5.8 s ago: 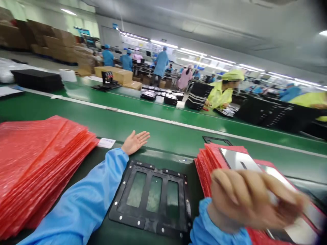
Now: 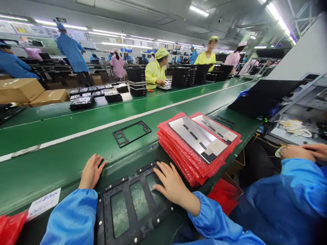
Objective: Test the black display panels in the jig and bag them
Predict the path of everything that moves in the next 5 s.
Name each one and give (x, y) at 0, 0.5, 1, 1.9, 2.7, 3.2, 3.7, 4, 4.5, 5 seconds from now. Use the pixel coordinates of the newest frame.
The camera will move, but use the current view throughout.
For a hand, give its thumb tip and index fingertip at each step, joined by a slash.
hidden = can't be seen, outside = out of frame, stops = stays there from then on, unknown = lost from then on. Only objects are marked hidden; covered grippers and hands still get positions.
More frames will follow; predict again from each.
thin black plastic frame: (132, 133) (132, 133) (123, 147) (135, 212) (130, 214) (130, 214) (130, 214) hidden hidden hidden
black display panel with silver back: (197, 138) (197, 138) (197, 138) (197, 138) (201, 134) (187, 146) outside (119, 208) (134, 203) (143, 199)
right hand: (153, 190)/(152, 172) (154, 174)/(156, 160) (155, 173)/(155, 160) (209, 197)/(201, 183) (214, 134)/(216, 137) (217, 144)/(212, 131) (158, 224)/(159, 219) (168, 188)/outside (154, 192)/(157, 172) (158, 192)/(161, 173)

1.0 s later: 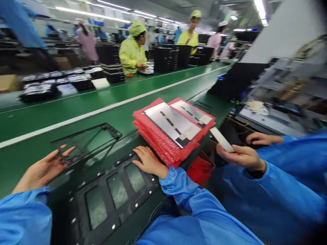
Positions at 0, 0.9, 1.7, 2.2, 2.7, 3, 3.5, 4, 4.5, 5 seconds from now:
thin black plastic frame: (87, 143) (103, 209) (97, 212) (97, 212) (97, 212) hidden hidden hidden hidden hidden
black display panel with silver back: (171, 122) (171, 122) (177, 118) (161, 132) outside (86, 209) (109, 197) (122, 190) stops
left hand: (57, 157)/(65, 150) (81, 213)/(75, 200) (50, 220)/(56, 210) (42, 223)/(54, 220) unknown
right hand: (133, 163)/(133, 151) (176, 179)/(169, 168) (187, 118)/(190, 121) (184, 128)/(183, 115) (125, 216)/(130, 209) (137, 178)/(128, 232) (129, 183)/(133, 163) (136, 180)/(139, 162) (135, 181)/(139, 162) (136, 180)/(142, 163)

